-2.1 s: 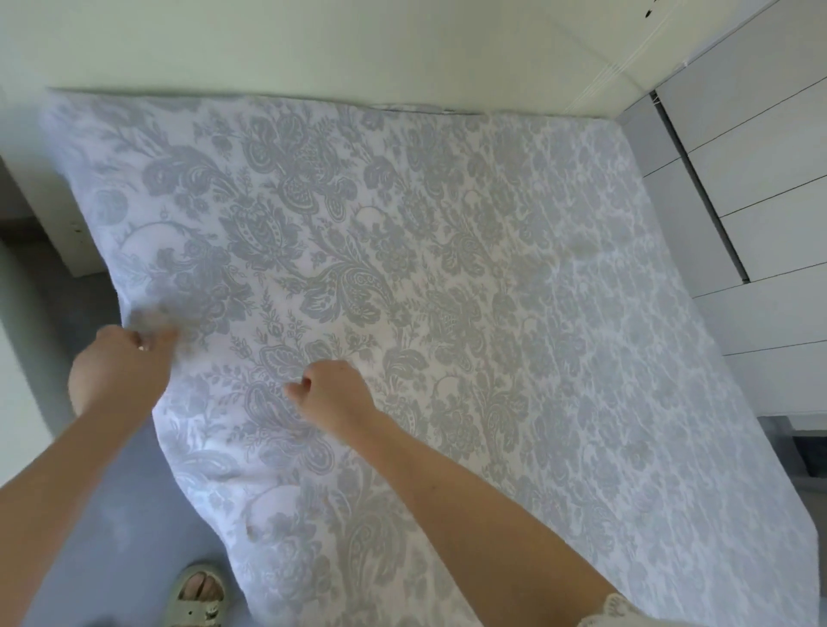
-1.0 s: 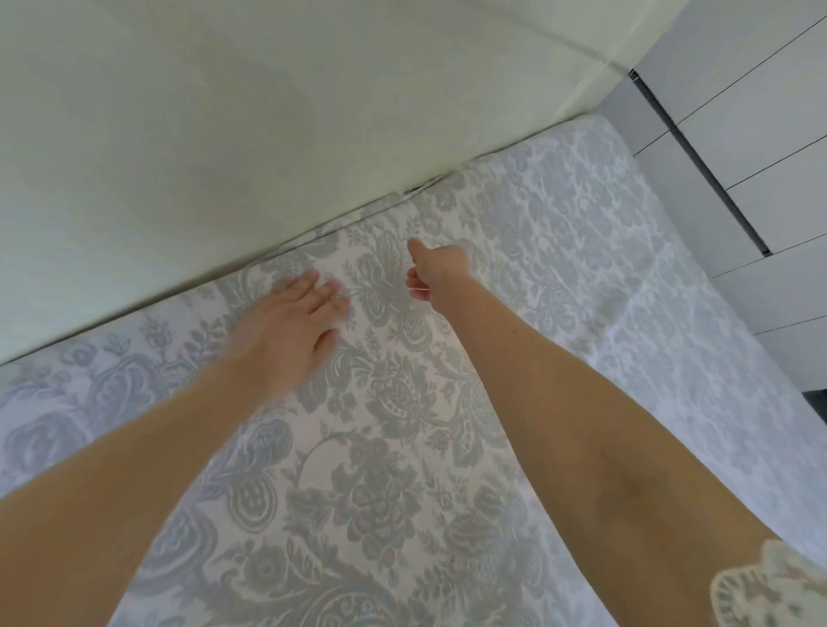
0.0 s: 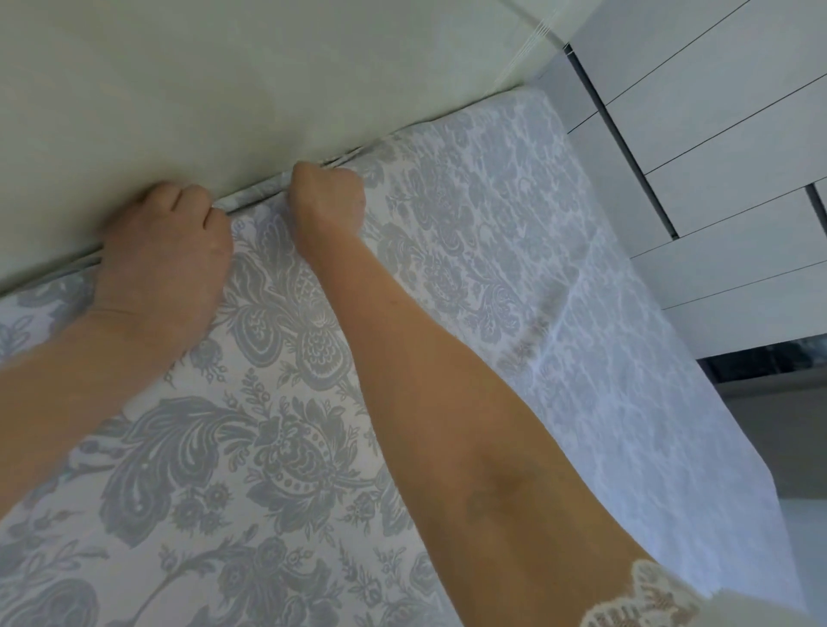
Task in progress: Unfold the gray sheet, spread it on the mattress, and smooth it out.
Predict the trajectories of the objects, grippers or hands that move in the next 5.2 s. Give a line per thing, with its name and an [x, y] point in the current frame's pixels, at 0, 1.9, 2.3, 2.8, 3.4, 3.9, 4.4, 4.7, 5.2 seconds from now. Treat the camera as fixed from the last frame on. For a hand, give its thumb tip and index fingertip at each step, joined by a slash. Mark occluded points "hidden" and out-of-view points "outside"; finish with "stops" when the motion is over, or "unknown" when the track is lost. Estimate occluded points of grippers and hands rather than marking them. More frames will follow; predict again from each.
gray floral sheet: [530, 452] [491, 387] [506, 353] [509, 349] [457, 373] [506, 424] [520, 491] [483, 537] [433, 602]
left hand: [197, 235]/[196, 243] [359, 257]/[353, 220] [360, 254]/[351, 219] [358, 255]/[350, 219] [315, 258]/[290, 224] [248, 255]/[208, 257] [169, 319]/[126, 275] outside outside
right hand: [301, 186]/[299, 196] [431, 140]/[433, 141] [431, 134]/[431, 152] [421, 201]/[447, 197] [335, 162]/[347, 158] [267, 215]/[273, 204] [171, 254]/[180, 247] [19, 310]/[51, 318] outside

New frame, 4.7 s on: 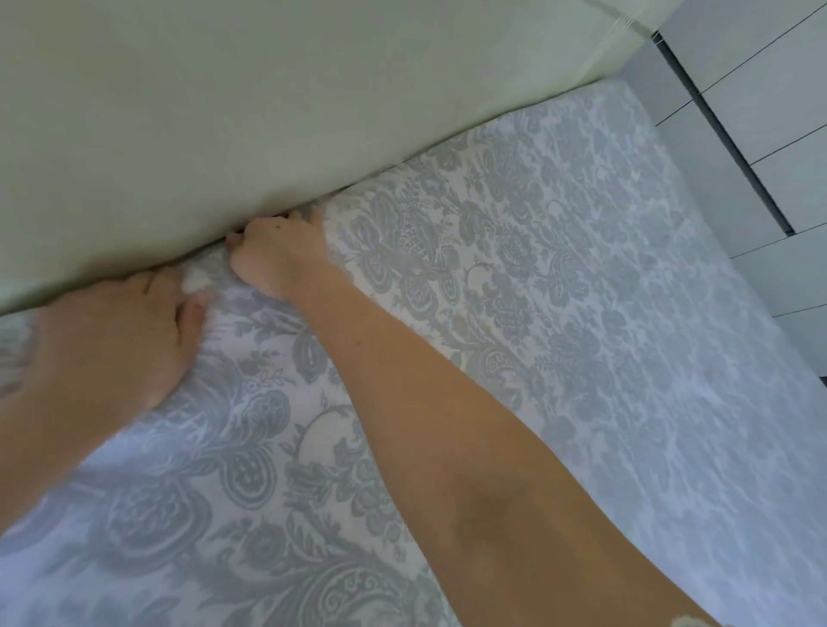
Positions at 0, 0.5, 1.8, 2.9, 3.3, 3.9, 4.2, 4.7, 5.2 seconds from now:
gray floral sheet: [543, 427] [501, 448] outside outside outside outside outside outside outside
left hand: [209, 295]/[168, 294] [109, 321]/[68, 330] outside outside outside outside outside outside outside
right hand: [245, 237]/[253, 249] [185, 264]/[214, 267] outside outside outside outside outside outside outside

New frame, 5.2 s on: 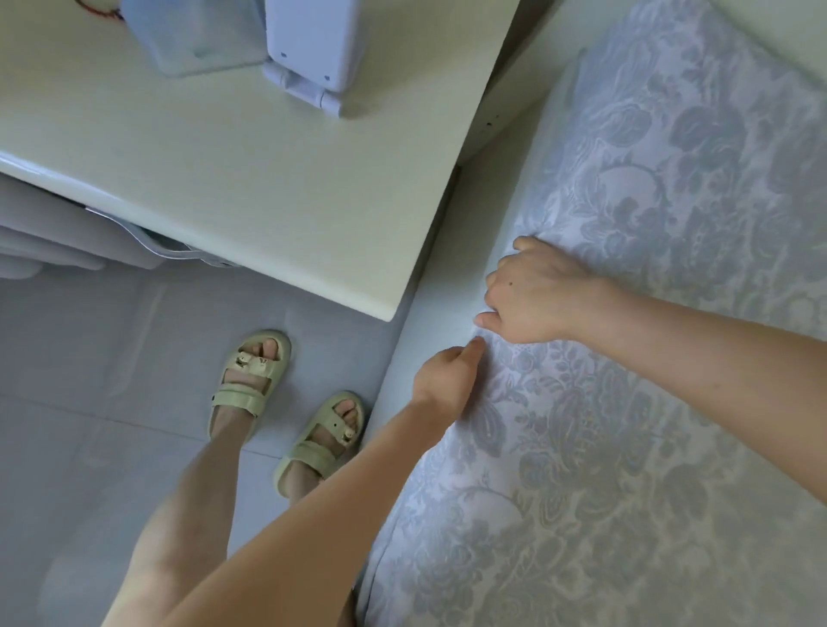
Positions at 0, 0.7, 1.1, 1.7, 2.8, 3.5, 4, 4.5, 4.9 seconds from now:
gray floral sheet: [659, 427] [675, 378] [664, 373] [654, 408] [577, 567] [587, 592] [580, 604] outside outside
left hand: [482, 334]/[476, 377] [449, 312]/[493, 370] [445, 334]/[483, 366] [405, 395]/[443, 405] [376, 499]/[403, 517] [423, 524]/[457, 561] [399, 502]/[453, 534] [324, 588]/[365, 622] outside
right hand: [474, 308]/[505, 304] [462, 267]/[518, 257] [460, 260]/[514, 247] [417, 337]/[471, 355] [385, 395]/[414, 431] [386, 435]/[440, 469] [349, 459]/[404, 482] [332, 526]/[394, 537] outside/[378, 618]

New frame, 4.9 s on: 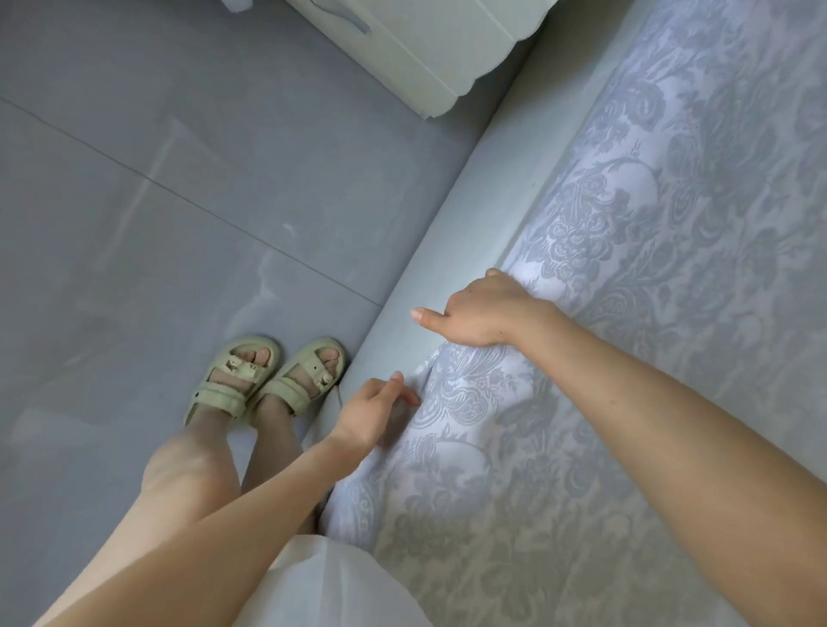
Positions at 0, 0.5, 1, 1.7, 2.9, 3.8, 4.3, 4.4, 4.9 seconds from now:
gray floral sheet: [633, 401] [599, 459] [568, 479] [562, 515] [506, 593] outside outside outside outside
left hand: [398, 370]/[420, 408] [410, 398]/[445, 411] [336, 400]/[386, 425] [349, 430]/[390, 471] [299, 512]/[335, 572] [310, 575]/[346, 613] outside outside outside
right hand: [411, 309]/[457, 328] [400, 324]/[453, 373] [380, 329]/[425, 385] [366, 403]/[418, 396] [310, 509]/[371, 490] [278, 514]/[337, 550] [245, 577]/[283, 570] outside outside

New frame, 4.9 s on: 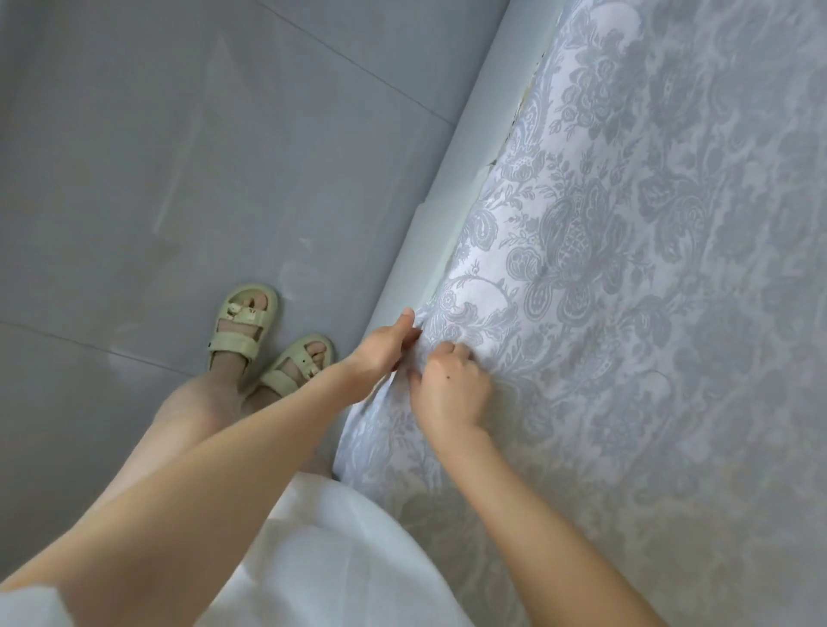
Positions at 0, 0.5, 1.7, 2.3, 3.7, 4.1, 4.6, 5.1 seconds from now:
gray floral sheet: [633, 336] [634, 327] [569, 332] [562, 365] [531, 481] [540, 495] [527, 523] [478, 564]
left hand: [413, 307]/[433, 331] [424, 325]/[430, 347] [366, 349]/[388, 392] [353, 387]/[382, 402] [325, 430]/[357, 479] [339, 458]/[365, 467] [314, 500]/[338, 512] [271, 541]/[287, 556]
right hand: [403, 416]/[433, 392] [415, 389]/[420, 377] [387, 286]/[433, 308] [360, 380]/[410, 382] [343, 464]/[382, 455] [367, 511]/[368, 501] [302, 590]/[331, 600] outside/[316, 623]

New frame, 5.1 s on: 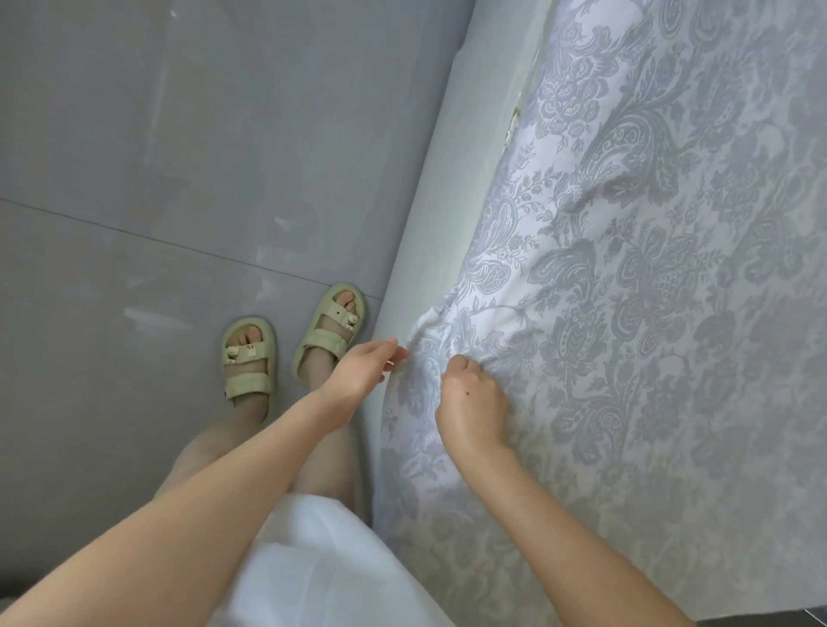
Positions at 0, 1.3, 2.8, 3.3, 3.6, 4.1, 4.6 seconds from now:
gray floral sheet: [633, 297] [608, 330] [590, 454] [558, 463] [555, 451] [553, 458] [561, 493]
left hand: [393, 337]/[410, 353] [425, 382]/[455, 390] [373, 470]/[387, 473] [381, 469]/[414, 491] [393, 469]/[427, 493] [382, 511]/[405, 516] [357, 509]/[383, 530]
right hand: [463, 426]/[457, 402] [393, 313]/[431, 322] [398, 525]/[394, 522] [380, 468]/[407, 452] [384, 472]/[409, 455] [364, 468]/[394, 446] [383, 547]/[389, 526]

